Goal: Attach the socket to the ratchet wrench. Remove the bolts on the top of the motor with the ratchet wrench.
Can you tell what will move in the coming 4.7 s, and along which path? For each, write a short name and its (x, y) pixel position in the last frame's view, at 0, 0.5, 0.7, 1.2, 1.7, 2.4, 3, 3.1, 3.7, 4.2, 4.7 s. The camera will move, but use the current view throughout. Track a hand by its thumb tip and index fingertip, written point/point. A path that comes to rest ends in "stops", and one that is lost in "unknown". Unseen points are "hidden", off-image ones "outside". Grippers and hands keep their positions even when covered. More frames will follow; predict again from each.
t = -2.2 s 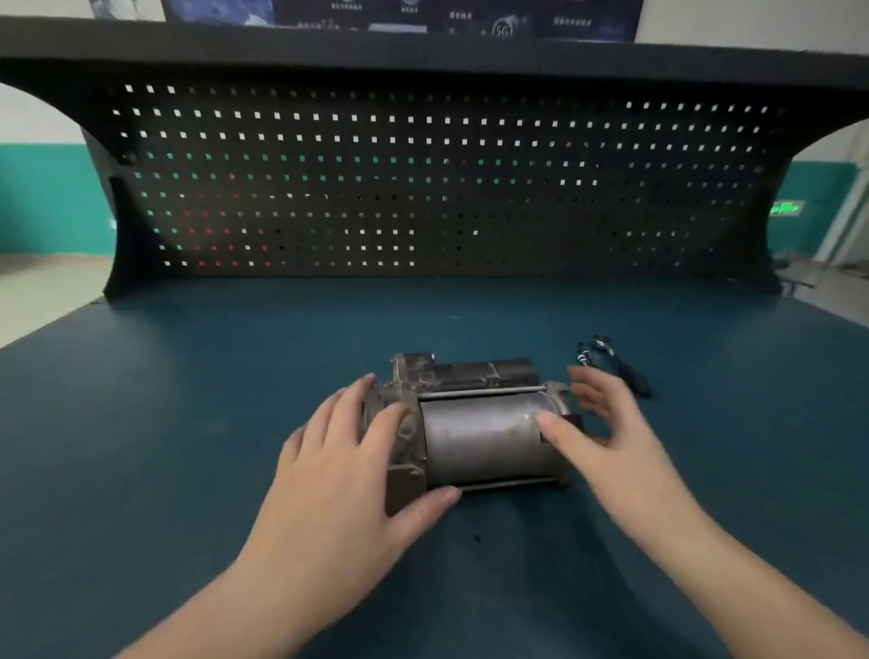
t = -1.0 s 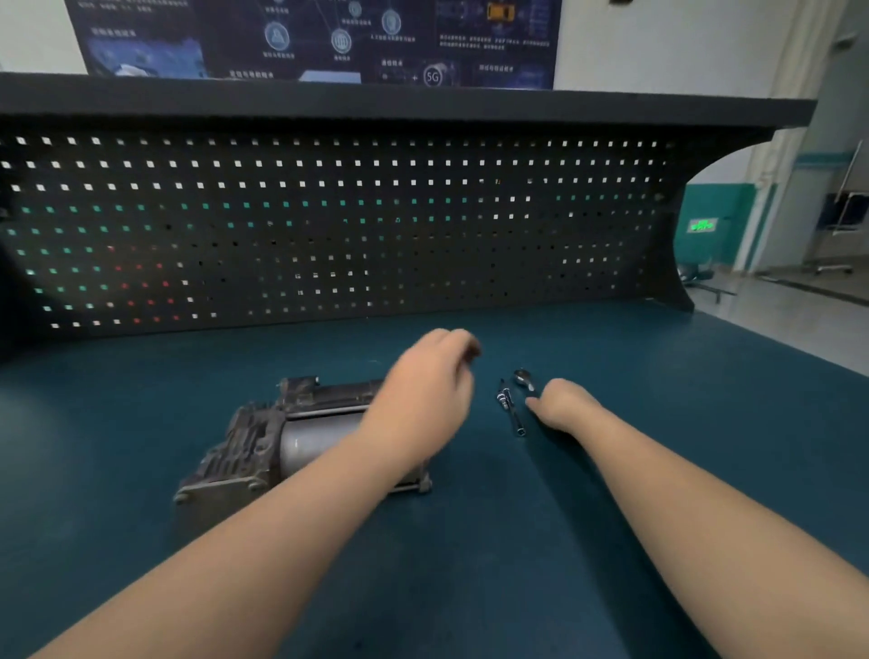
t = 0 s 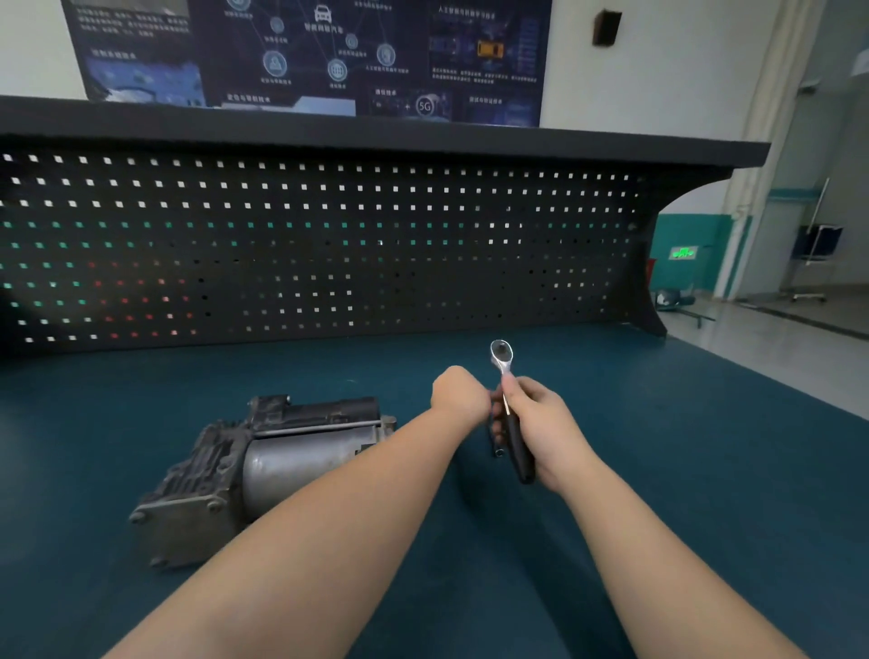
grey metal motor assembly: (265, 469) (265, 469) (265, 469) (265, 469) (265, 469) (265, 469) (265, 469) (265, 469) (294, 468) (302, 467) (262, 480)
black-handled ratchet wrench: (512, 412) (456, 446) (442, 475) (455, 484) (450, 499) (465, 510) (462, 523) (464, 519) (463, 501) (419, 483) (401, 493)
small chrome socket bit: (409, 419) (368, 417) (371, 437) (401, 440) (405, 441) (403, 456) (406, 456) (404, 453) hidden hidden hidden
left hand: (475, 396)/(474, 404) (373, 424)/(382, 410) (377, 447)/(377, 433) (408, 447)/(406, 435) (409, 452)/(407, 436) (415, 473)/(407, 456) (422, 466)/(414, 453) (416, 468)/(418, 442) (268, 499)/(203, 445) (244, 497)/(223, 419) (314, 617)/(307, 451)
right hand: (503, 376)/(492, 400) (437, 423)/(420, 422) (423, 420)/(429, 476) (436, 413)/(429, 466) (417, 432)/(419, 485) (416, 444)/(430, 498) (422, 431)/(424, 494) (421, 429)/(427, 484) (438, 473)/(435, 484) (375, 420)/(386, 441) (360, 422)/(357, 457)

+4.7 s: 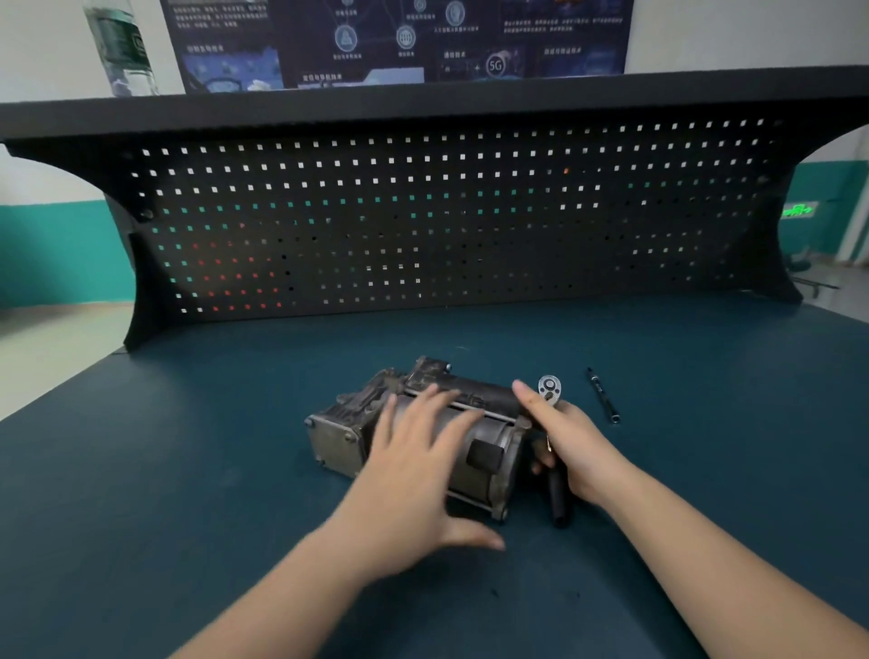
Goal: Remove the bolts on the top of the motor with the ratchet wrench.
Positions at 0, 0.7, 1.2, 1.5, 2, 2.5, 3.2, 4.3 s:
grey metal motor assembly: (414, 432) (473, 438) (411, 427) (377, 429) (368, 444) (395, 463) (410, 487) (398, 460)
black-handled ratchet wrench: (555, 448) (584, 428) (583, 350) (501, 336) (474, 332) (459, 342) (520, 323) (598, 266)
left hand: (504, 547)/(472, 406) (486, 382)/(486, 388) (377, 280)/(408, 307) (331, 301)/(364, 303) (307, 312)/(340, 310) (325, 324)/(288, 289) (451, 341)/(389, 298) (405, 291)/(472, 282)
right hand: (509, 382)/(505, 415) (508, 361)/(554, 399) (480, 312)/(532, 325) (432, 310)/(463, 322) (400, 299)/(431, 316) (386, 305)/(414, 319) (430, 313)/(457, 298) (482, 242)/(442, 230)

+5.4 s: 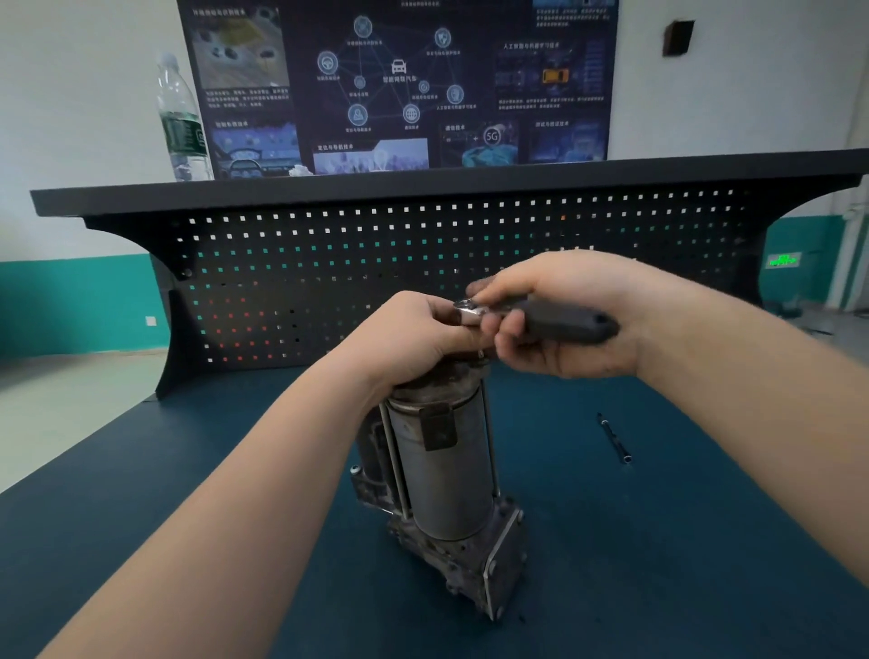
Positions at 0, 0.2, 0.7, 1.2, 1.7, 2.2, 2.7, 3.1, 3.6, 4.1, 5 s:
grey metal motor assembly: (443, 482) (443, 481) (445, 473) (451, 461) (450, 456) (452, 457) (451, 466) (457, 471) (456, 473) (461, 469) (468, 463)
black-handled ratchet wrench: (530, 319) (531, 309) (570, 311) (522, 287) (514, 295) (577, 328) (528, 297) (582, 304) (585, 297) (590, 290) (592, 289)
left hand: (507, 332)/(498, 340) (496, 340)/(493, 347) (506, 336)/(501, 335) (514, 338)/(510, 338) (502, 334)/(510, 341) (507, 342)/(516, 341) (508, 332)/(504, 338) (504, 334)/(518, 336) (503, 326)/(508, 343) (504, 318)/(517, 324) (505, 320)/(522, 322)
right hand: (473, 303)/(456, 299) (510, 341)/(480, 289) (564, 287)/(527, 308) (524, 260)/(525, 278) (507, 267)/(515, 276) (551, 279)/(537, 316) (542, 262)/(560, 282) (585, 258)/(591, 294) (578, 258)/(584, 291) (575, 254)/(563, 282) (592, 259)/(599, 268)

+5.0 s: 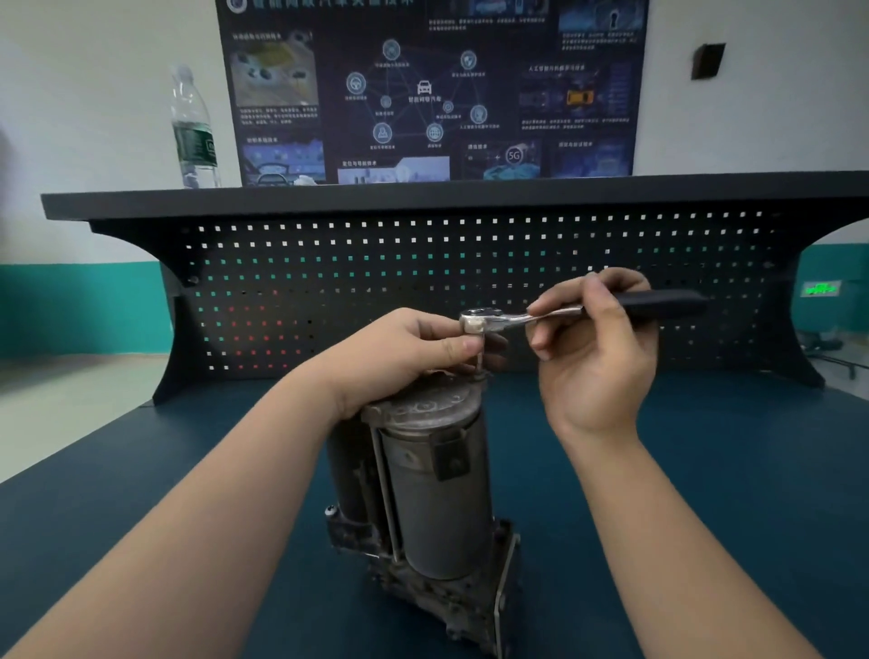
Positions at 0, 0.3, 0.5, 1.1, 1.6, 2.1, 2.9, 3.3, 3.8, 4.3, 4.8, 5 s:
black-handled ratchet wrench: (581, 311) (547, 303) (573, 340) (563, 309) (540, 304) (583, 317) (576, 304) (510, 339) (582, 295) (552, 305) (571, 294) (566, 297)
left hand: (483, 343)/(504, 346) (486, 348)/(507, 347) (486, 353)/(505, 357) (483, 349)/(507, 358) (475, 349)/(499, 357) (485, 348)/(509, 347) (487, 348)/(506, 348) (487, 356)/(492, 364) (483, 342)/(501, 352) stops
right hand: (582, 278)/(589, 288) (565, 269)/(555, 288) (566, 299)/(565, 316) (581, 282)/(567, 299) (558, 282)/(554, 296) (559, 285)/(565, 292) (572, 282)/(561, 297) (471, 321)/(478, 321) (574, 273)/(559, 279) (562, 285)/(558, 301) (575, 266)/(556, 287) (570, 269)/(548, 294)

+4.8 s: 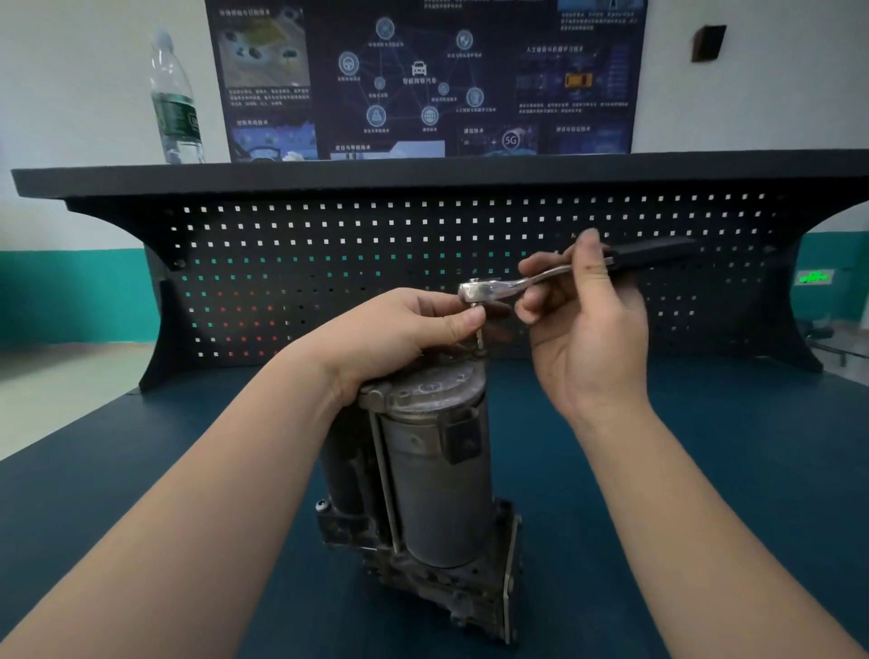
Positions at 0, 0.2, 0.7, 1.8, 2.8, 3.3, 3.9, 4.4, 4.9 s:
black-handled ratchet wrench: (576, 266) (570, 270) (559, 277) (580, 270) (578, 270) (568, 264) (547, 330) (575, 274) (566, 266)
small chrome socket bit: (479, 321) (479, 319) (481, 319) (500, 324) (481, 315) stops
left hand: (487, 320)/(507, 327) (487, 316)/(505, 331) (489, 323)/(509, 325) (475, 328)/(501, 335) (489, 312)/(507, 328) (483, 349)/(501, 333) (503, 345)/(503, 342) (494, 316)/(507, 331) (494, 322)/(509, 332)
right hand: (580, 236)/(559, 259) (574, 241)/(550, 266) (561, 259)/(562, 273) (570, 248)/(573, 268) (561, 252)/(568, 255) (551, 248)/(558, 253) (510, 289)/(524, 293) (580, 246)/(549, 270) (565, 244)/(560, 257)

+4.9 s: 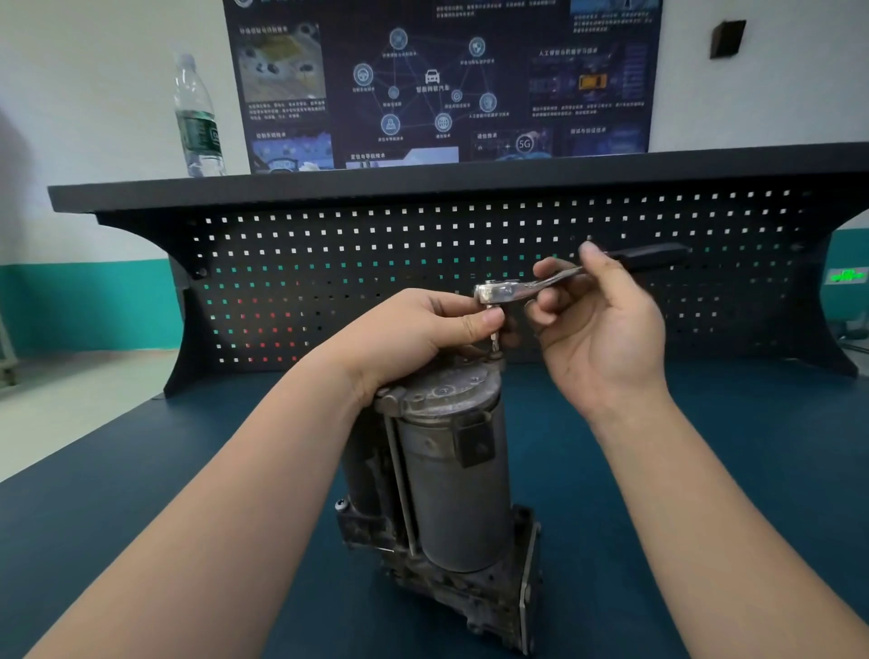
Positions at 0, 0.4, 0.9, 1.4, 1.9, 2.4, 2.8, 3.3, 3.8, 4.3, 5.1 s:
black-handled ratchet wrench: (581, 269) (586, 279) (552, 339) (588, 291) (599, 270) (585, 273) (596, 270) (573, 285) (545, 342) (587, 310) (618, 276)
left hand: (507, 326)/(523, 336) (507, 331)/(520, 339) (510, 342)/(515, 342) (511, 332)/(521, 334) (502, 321)/(517, 323) (510, 324)/(522, 334) (503, 319)/(522, 325) (511, 333)/(527, 345) (514, 339)/(523, 337) (525, 338)/(529, 346) (513, 323)/(523, 326)
right hand: (579, 246)/(574, 259) (533, 260)/(537, 260) (507, 300)/(517, 309) (544, 262)/(550, 273) (584, 247)/(576, 265) (574, 264)/(575, 272) (578, 256)/(579, 267) (514, 266)/(528, 278) (501, 299)/(509, 311) (557, 265)/(562, 283) (585, 244)/(601, 254)

